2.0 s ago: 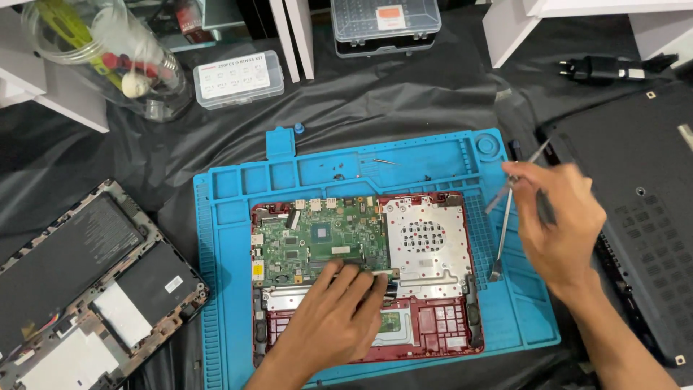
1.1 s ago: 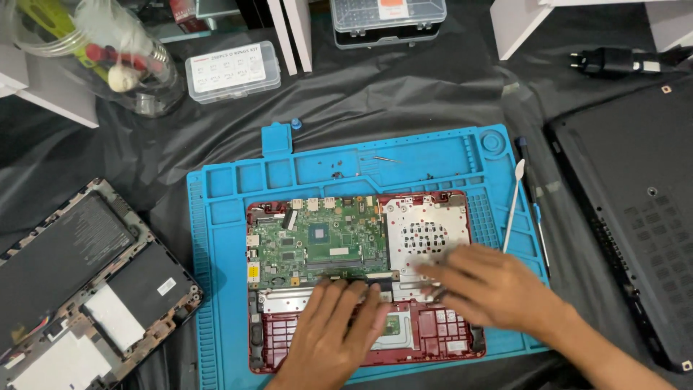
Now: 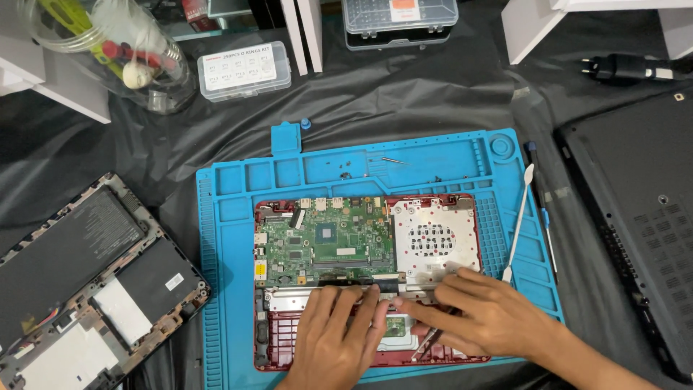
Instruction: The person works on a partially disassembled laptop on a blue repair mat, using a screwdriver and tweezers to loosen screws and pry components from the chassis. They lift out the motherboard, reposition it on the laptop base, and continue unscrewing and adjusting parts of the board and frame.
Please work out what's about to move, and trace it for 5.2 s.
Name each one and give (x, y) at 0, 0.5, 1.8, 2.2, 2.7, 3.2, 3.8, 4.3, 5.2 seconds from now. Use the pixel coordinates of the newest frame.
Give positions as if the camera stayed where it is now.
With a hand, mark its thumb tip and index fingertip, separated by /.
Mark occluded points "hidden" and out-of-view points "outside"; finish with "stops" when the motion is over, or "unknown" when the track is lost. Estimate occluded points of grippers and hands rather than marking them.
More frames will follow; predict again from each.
metal tweezers: (431, 337) (417, 324) (265, 318) (267, 311) (272, 310) (276, 308) (279, 304) (279, 297) (392, 166)
left hand: (381, 308)/(372, 289) (386, 316)/(377, 291) (211, 289)/(204, 281) (229, 293)/(228, 286) (233, 293)/(229, 286) (245, 302)/(246, 289) (240, 312)/(252, 293) (245, 313)/(253, 295) (269, 283)/(262, 265)
right hand: (435, 333)/(404, 299) (422, 337)/(396, 289) (324, 322)/(303, 297) (331, 326)/(295, 300) (333, 319)/(295, 299) (330, 320)/(295, 292) (330, 320)/(293, 294) (328, 321)/(294, 289) (335, 305)/(318, 270)

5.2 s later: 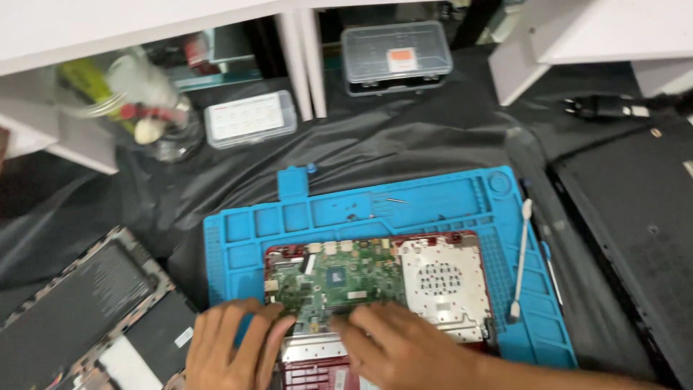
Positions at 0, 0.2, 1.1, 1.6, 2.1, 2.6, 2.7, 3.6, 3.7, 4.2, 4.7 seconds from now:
metal tweezers: (420, 220) (466, 176) (512, 163) stops
left hand: (286, 330)/(278, 311) (315, 323)/(300, 296) (316, 317)/(289, 286) (314, 318)/(291, 285) (313, 318)/(291, 285) stops
right hand: (357, 352)/(340, 317) (438, 197)/(443, 179) (460, 223)/(466, 216) (473, 216)/(441, 203) (451, 222)/(450, 216) (448, 216)/(448, 215) (447, 215)/(445, 211) (436, 214)/(449, 202) (433, 208)/(445, 200) (429, 208)/(442, 200) (434, 209)/(451, 197)

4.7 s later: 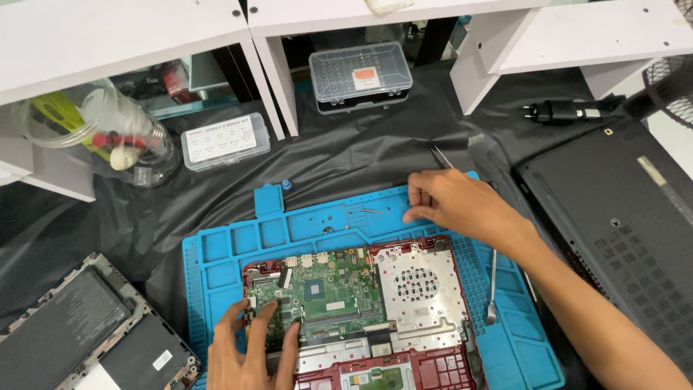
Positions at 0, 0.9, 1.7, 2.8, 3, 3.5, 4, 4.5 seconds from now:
small silver screwdriver bit: (371, 210) (371, 210) (371, 210) (371, 210) (371, 210) (371, 210) (371, 209) (399, 176)
right hand: (406, 217)/(421, 206) (418, 199)/(421, 190) (416, 202)/(419, 198) (410, 200)/(412, 197) (408, 200)/(412, 197) (396, 210)/(406, 200) (377, 222)/(381, 210) (409, 180)/(412, 174)

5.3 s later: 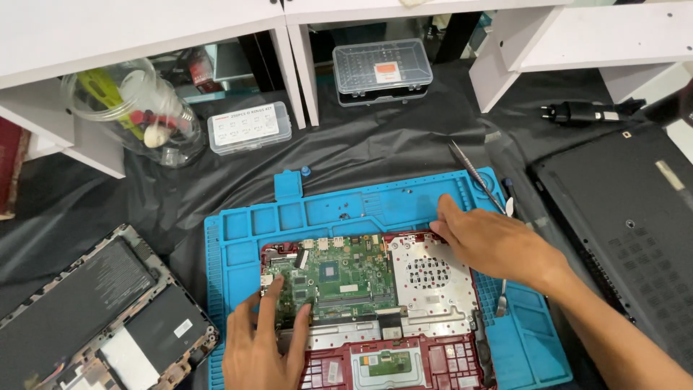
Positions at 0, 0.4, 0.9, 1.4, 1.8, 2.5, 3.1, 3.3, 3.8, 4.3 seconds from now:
metal tweezers: (479, 179) (479, 179) (479, 179) (479, 179) (479, 179) (475, 179) (412, 143) (362, 157) (320, 202) (320, 212)
left hand: (304, 313)/(280, 276) (298, 312)/(277, 282) (295, 297)/(273, 276) (290, 296)/(290, 272) (300, 282)/(283, 259) (306, 283)/(305, 246) (299, 283)/(297, 261) (298, 288)/(298, 264) (287, 285)/(294, 264) (284, 285)/(294, 268)
right hand: (437, 228)/(456, 221) (435, 214)/(461, 213) (395, 222)/(408, 210) (298, 240)/(312, 224) (313, 230)/(323, 224) (472, 176)/(487, 175) (411, 131)/(398, 130) (363, 173)/(344, 159) (318, 225)/(307, 218) (317, 234)/(314, 222)

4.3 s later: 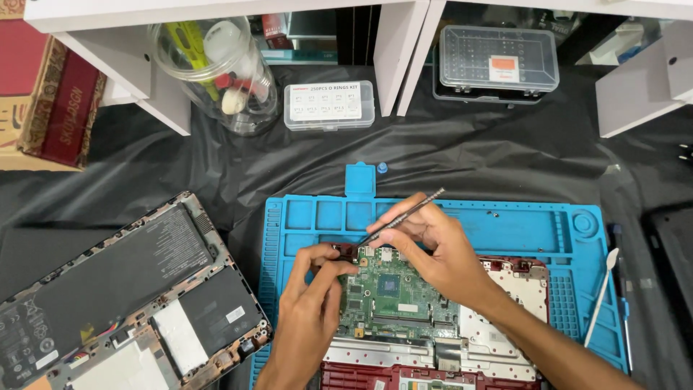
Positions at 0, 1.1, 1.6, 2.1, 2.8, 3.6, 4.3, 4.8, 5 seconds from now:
metal tweezers: (401, 217) (398, 223) (398, 223) (396, 228) (395, 228) (393, 231) (391, 237) (395, 233) (391, 237)
left hand: (337, 282)/(352, 267) (331, 271)/(337, 251) (331, 286)/(342, 251) (332, 282)/(342, 251) (336, 271)/(345, 248) (339, 267)/(345, 248) (335, 271)/(344, 250) (318, 290)/(335, 260) (319, 287)/(337, 257)
right hand: (386, 237)/(385, 223) (388, 239)/(384, 226) (384, 241)/(381, 232) (380, 244)/(379, 235) (381, 242)/(378, 232) (379, 246)/(377, 237) (374, 253)/(373, 240) (378, 248)/(373, 238) (379, 248)/(372, 240)

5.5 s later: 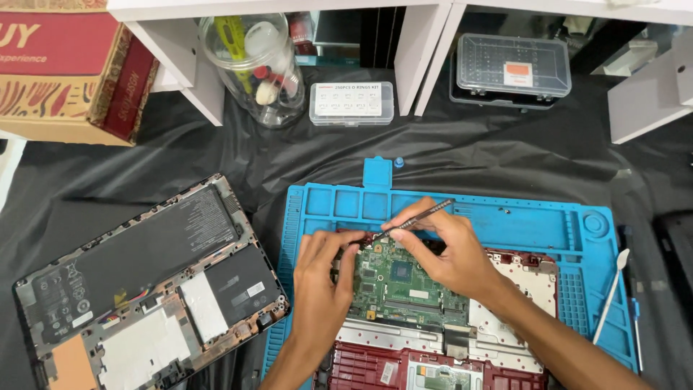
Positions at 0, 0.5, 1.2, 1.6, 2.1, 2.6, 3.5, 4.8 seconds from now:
metal tweezers: (407, 222) (408, 222) (407, 223) (409, 220) (415, 220) (415, 218) (528, 174) (598, 233)
left hand: (354, 246)/(359, 233) (360, 249)/(356, 240) (359, 256)/(354, 244) (363, 285)/(355, 247) (367, 275)/(354, 246) (364, 266)/(352, 241) (359, 260)/(362, 234) (386, 265)/(391, 240)
right hand: (396, 235)/(390, 225) (397, 236)/(392, 229) (395, 236)/(391, 228) (394, 234)/(391, 225) (396, 231)/(394, 223) (397, 231)/(396, 221) (527, 201)/(530, 160) (664, 262)/(676, 254)

